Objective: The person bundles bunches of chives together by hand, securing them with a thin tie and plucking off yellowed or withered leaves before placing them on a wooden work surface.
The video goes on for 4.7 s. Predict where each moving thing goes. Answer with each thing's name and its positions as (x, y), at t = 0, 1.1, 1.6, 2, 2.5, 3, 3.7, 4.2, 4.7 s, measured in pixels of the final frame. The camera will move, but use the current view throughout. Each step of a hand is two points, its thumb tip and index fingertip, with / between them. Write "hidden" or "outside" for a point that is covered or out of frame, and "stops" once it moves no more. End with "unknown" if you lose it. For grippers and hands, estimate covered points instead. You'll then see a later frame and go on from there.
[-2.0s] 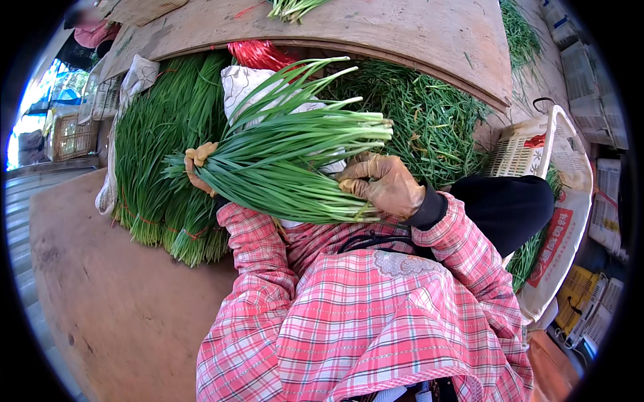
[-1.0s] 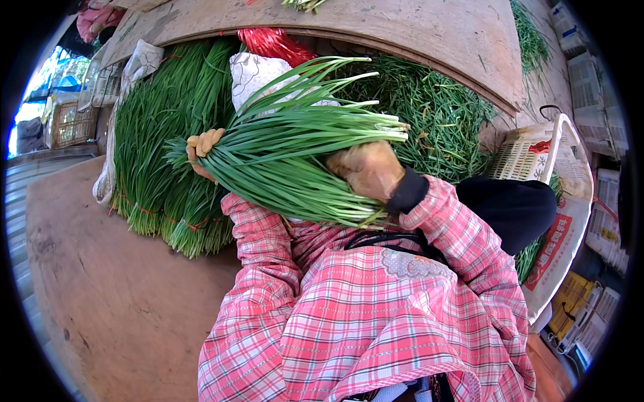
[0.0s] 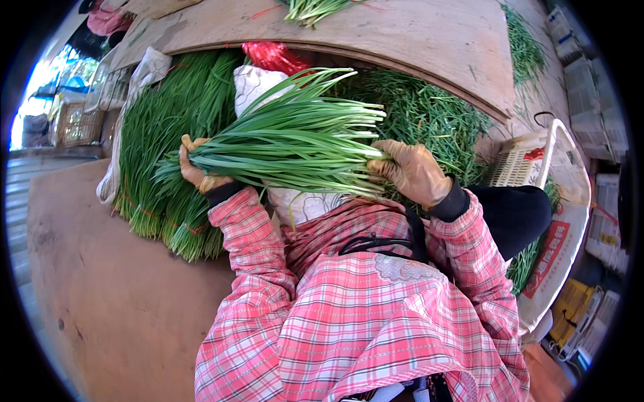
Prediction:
left hand: (179, 148)/(189, 143) (184, 150)/(191, 139) (179, 143)/(193, 132) (179, 149)/(189, 135) (185, 143)/(193, 132) (187, 149)/(196, 136) (175, 141)/(189, 126) (184, 137)/(197, 124) (184, 137)/(198, 123)
right hand: (372, 167)/(372, 150) (456, 156)/(458, 136) (369, 146)/(381, 154) (421, 168)/(419, 163) (395, 196)/(395, 188) (453, 144)/(446, 150) (379, 116)/(377, 128) (398, 162)/(374, 150) (456, 168)/(455, 166)

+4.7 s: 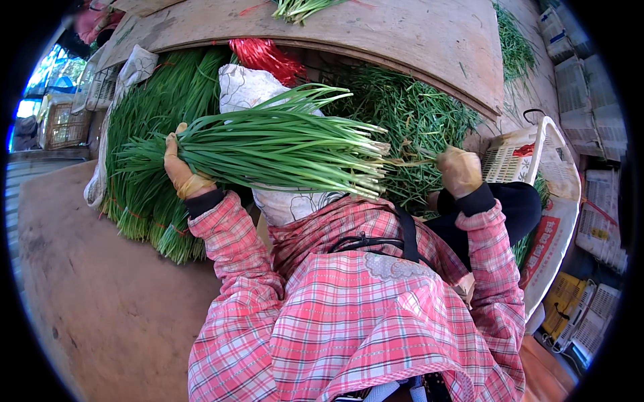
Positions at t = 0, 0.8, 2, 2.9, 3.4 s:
bunch of green chives: (274, 146) (277, 149) (277, 146) (283, 136) (277, 135)
right hand: (443, 164)/(443, 162) (426, 170)/(420, 166) (408, 132)/(408, 129) (416, 168)/(425, 161) (372, 164)/(375, 139)

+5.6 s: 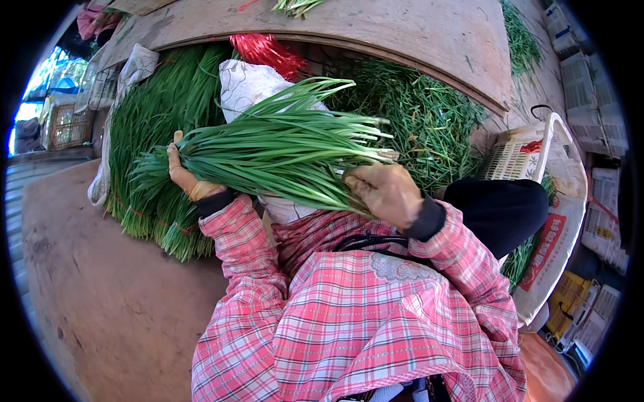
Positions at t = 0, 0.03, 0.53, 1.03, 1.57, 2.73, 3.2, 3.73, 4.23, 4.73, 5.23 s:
right hand: (351, 183)/(350, 180) (348, 184)/(347, 181) (331, 192)/(332, 173) (346, 172)/(343, 177) (472, 174)/(475, 175) (406, 140)/(401, 140) (374, 163)/(372, 146) (376, 181)/(380, 180) (420, 173)/(417, 164) (366, 208)/(378, 209) (434, 138)/(420, 152)

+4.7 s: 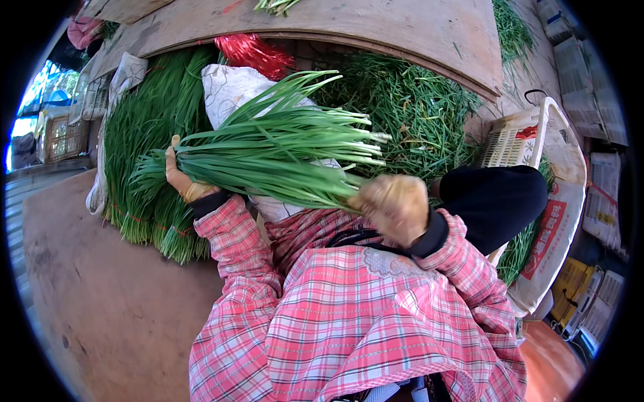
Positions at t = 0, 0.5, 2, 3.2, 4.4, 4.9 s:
right hand: (355, 201)/(367, 202) (420, 125)/(407, 141) (349, 156)/(344, 148) (337, 145)/(332, 132) (445, 143)/(438, 138) (378, 143)/(366, 128)

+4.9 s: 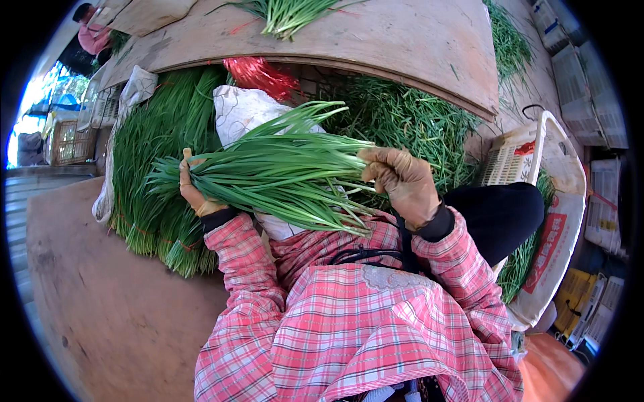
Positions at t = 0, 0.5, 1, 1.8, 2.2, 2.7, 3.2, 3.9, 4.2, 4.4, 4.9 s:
single chive stalk: hidden (330, 144) (429, 27) hidden hidden hidden hidden hidden hidden hidden hidden
single chive stalk: hidden hidden hidden hidden hidden hidden hidden hidden (487, 173) (495, 159) (511, 82)
right hand: (378, 167)/(366, 153) (384, 178)/(380, 175) (422, 86)/(409, 75) (334, 121)/(330, 109) (422, 157)/(418, 155) (341, 188)/(341, 188) (354, 205)/(359, 186) (390, 218)/(390, 207) (494, 182)/(486, 184) (504, 173)/(495, 174) (552, 137)/(545, 118)

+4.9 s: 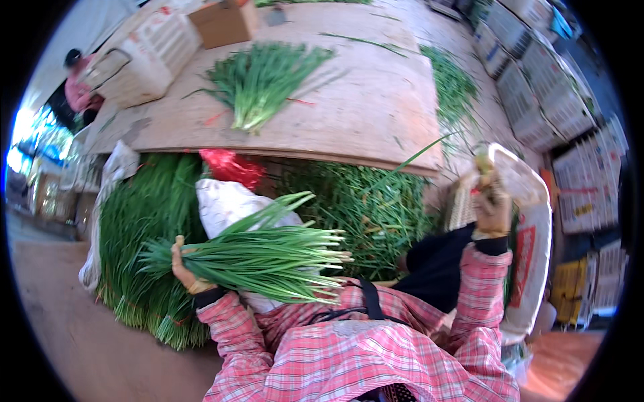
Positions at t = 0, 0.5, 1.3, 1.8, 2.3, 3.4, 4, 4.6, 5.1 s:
bunch of green chives: (257, 256) (259, 261) (256, 262) (259, 256) (252, 261) (256, 258) (253, 256) (251, 259) (232, 259)
single chive stalk: (448, 139) (321, 66) hidden hidden hidden hidden hidden hidden hidden
left hand: (174, 246)/(180, 237) (177, 249)/(185, 243) (177, 249)/(184, 245) (164, 233)/(172, 243) (157, 254)/(161, 250) (168, 254)/(171, 241) (168, 253)/(170, 240) (163, 251)/(167, 241) (149, 237)/(156, 223)
right hand: (491, 174)/(484, 159) (319, 78)/(317, 73) (289, 197)/(287, 190) (346, 233)/(343, 216) (366, 252)/(361, 250) (329, 265)/(322, 259) (339, 272)/(337, 274) (336, 262)/(343, 262) (345, 260)/(348, 208)

